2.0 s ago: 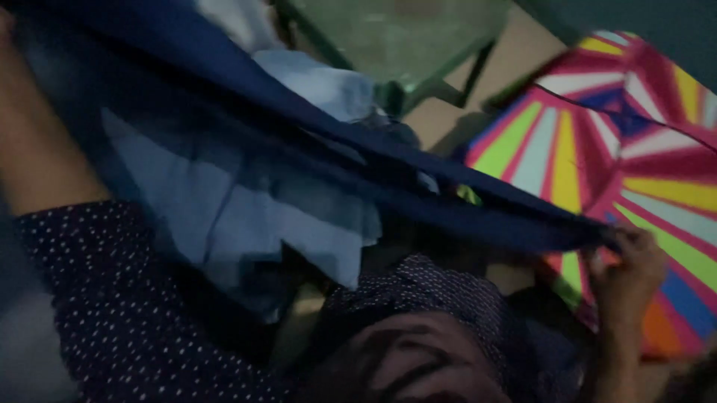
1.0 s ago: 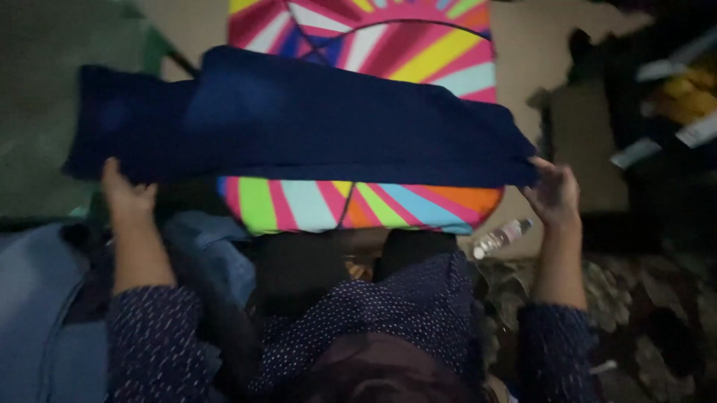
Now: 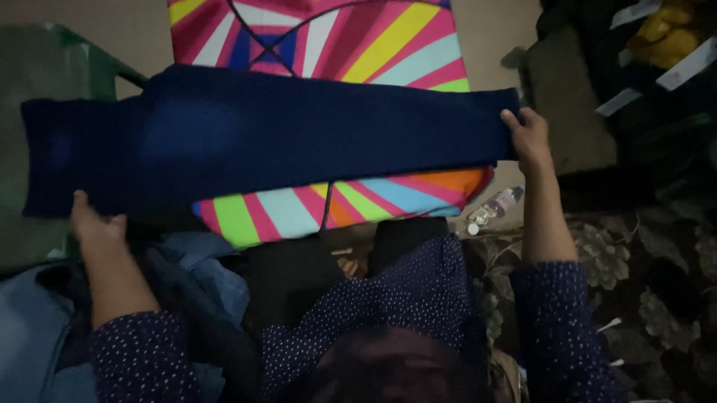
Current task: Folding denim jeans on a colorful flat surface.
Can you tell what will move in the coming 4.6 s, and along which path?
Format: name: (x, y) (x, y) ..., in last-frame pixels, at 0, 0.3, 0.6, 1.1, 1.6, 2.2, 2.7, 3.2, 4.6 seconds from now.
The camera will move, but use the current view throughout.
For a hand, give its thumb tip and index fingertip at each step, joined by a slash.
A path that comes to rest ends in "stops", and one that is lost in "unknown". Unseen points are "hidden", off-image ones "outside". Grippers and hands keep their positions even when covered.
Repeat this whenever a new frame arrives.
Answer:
dark blue denim jeans: (274, 132) (273, 131) (283, 135) (304, 114) (312, 126) (308, 123) (318, 122) (305, 121) (308, 116)
left hand: (75, 194)/(92, 194) (58, 185)/(83, 181) outside/(37, 146) (36, 137)/(36, 133) (104, 174)/(68, 181) (273, 89)/(255, 60) (253, 65)/(247, 58) (277, 98)/(256, 65) (209, 95)/(177, 78)
right hand: (501, 119)/(501, 121) (498, 130)/(495, 137) (526, 108)/(532, 116) (586, 94)/(592, 98) (555, 118)/(576, 117) (389, 124)/(400, 93) (386, 123)/(400, 92) (386, 122)/(399, 91) (386, 118)/(395, 87)

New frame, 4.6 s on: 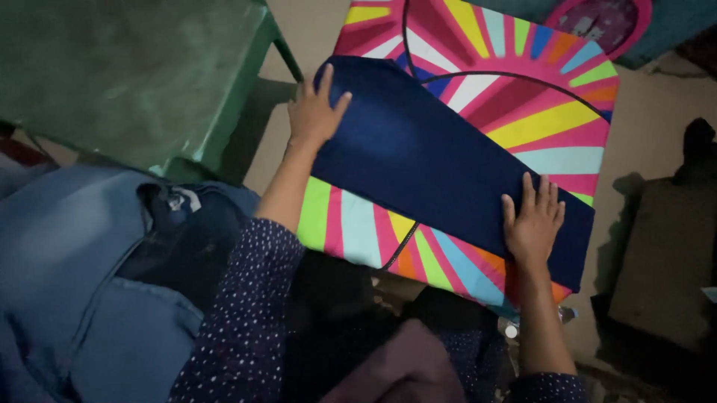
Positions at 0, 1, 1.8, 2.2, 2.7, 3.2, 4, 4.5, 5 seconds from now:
dark blue denim jeans: (431, 160) (408, 158) (420, 167) (422, 167) (425, 167) (431, 169) stops
left hand: (356, 102)/(337, 76) (265, 135)/(240, 136) (388, 169)/(379, 141) (388, 167)/(378, 139) (388, 167)/(379, 138) (390, 166)/(380, 137) (388, 166)/(378, 137) (389, 165)/(377, 137) (389, 166)/(386, 149)
right hand: (502, 197)/(525, 175) (503, 200)/(526, 180) (390, 197)/(397, 168) (515, 209)/(540, 186) (566, 214)/(573, 215) (610, 265)/(625, 262) (643, 270)/(664, 277) (641, 268)/(666, 268) (639, 265)/(657, 268)

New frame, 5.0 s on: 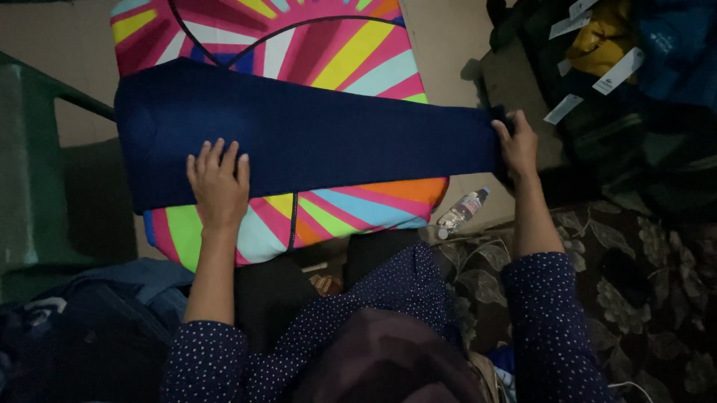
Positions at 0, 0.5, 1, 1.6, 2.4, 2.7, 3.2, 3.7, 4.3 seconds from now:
dark blue denim jeans: (286, 137) (287, 138) (274, 138) (276, 137) (284, 139) (288, 138) (284, 136) (270, 126) (276, 131)
left hand: (245, 157)/(234, 144) (250, 160)/(239, 147) (247, 162)/(240, 148) (258, 167)/(244, 148) (219, 79)/(220, 67) (210, 79)/(213, 73) (251, 103)/(234, 72) (123, 127)/(127, 134) (126, 197)/(140, 195)
right hand: (494, 121)/(508, 115) (498, 114)/(512, 112) (448, 118)/(463, 98) (406, 123)/(418, 98) (410, 122)/(425, 99) (409, 121)/(423, 97) (406, 116)/(422, 93) stops

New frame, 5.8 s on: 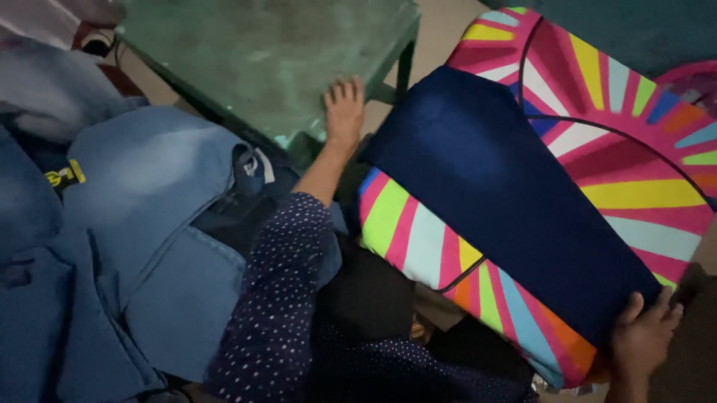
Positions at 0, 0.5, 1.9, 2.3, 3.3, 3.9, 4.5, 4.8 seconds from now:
dark blue denim jeans: (504, 201) (502, 196) (523, 200) (513, 189) (513, 193) (515, 191) (512, 196) (505, 193)
green plastic table: (274, 56) (293, 61) (373, 100) stops
left hand: (354, 102)/(351, 75) (375, 115)/(371, 87) (487, 201)/(486, 165) (477, 196)/(473, 159) (510, 142)/(517, 107) (508, 97)/(511, 90) (533, 222)/(544, 188) (531, 221)/(538, 189)
right hand: (638, 296)/(671, 291) (640, 292)/(673, 289) (502, 213)/(526, 190) (582, 249)/(614, 228) (589, 258)/(625, 243) (585, 257)/(617, 242) (528, 233)/(549, 209) (616, 287)/(652, 274)

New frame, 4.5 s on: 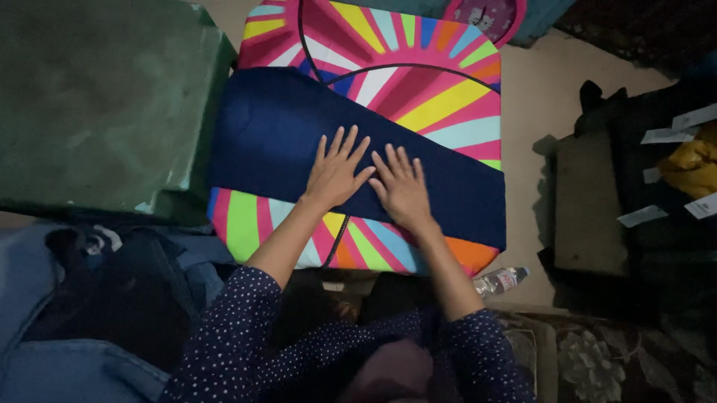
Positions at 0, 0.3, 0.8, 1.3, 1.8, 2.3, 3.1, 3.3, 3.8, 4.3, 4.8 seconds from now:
dark blue denim jeans: (347, 157) (342, 157) (332, 160) (356, 162) (339, 154) (337, 152) (339, 147) (340, 145) (334, 150) (344, 155) (343, 151)
left hand: (372, 170)/(368, 138) (371, 170)/(365, 141) (413, 230)/(411, 196) (469, 266)/(469, 225) (490, 237)/(477, 234) (464, 217)/(462, 232) (477, 222)/(481, 237) (480, 224)/(481, 237) (476, 240)/(475, 242) (440, 244)/(443, 219) (445, 242)/(441, 211)
right hand: (378, 181)/(381, 153) (459, 189)/(477, 165) (469, 266)/(473, 238) (567, 246)/(577, 236) (524, 177)/(526, 168) (476, 159)/(482, 166) (497, 160)/(504, 172) (499, 162)/(503, 167) (475, 186)/(487, 161) (464, 198)/(475, 176) (499, 210)/(509, 202)

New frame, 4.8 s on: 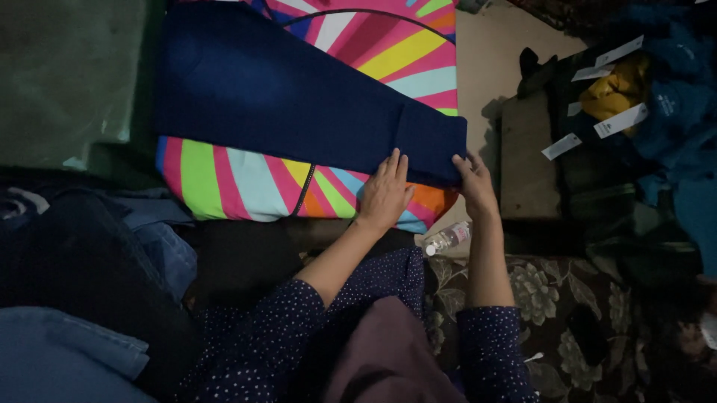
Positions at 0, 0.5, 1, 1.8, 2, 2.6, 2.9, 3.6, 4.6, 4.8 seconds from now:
dark blue denim jeans: (303, 103) (301, 97) (278, 92) (275, 96) (273, 97) (273, 92) (277, 91) (275, 98) (226, 84) (221, 85)
left hand: (411, 187)/(405, 157) (403, 162)/(397, 141) (371, 148)/(369, 162) (370, 154)/(364, 160) (370, 154)/(364, 159) (379, 172)/(372, 165) (359, 169)/(348, 137) (350, 166)/(339, 137) (261, 135)/(270, 149) (251, 137)/(261, 150)
right hand: (458, 154)/(467, 147) (461, 104)/(452, 97) (377, 80)/(380, 83) (371, 82)/(377, 85) (367, 81)/(373, 80) (368, 137)/(366, 110) (377, 137)/(392, 106) (406, 113)/(406, 69) (313, 57)/(322, 53) (292, 69)/(309, 68)

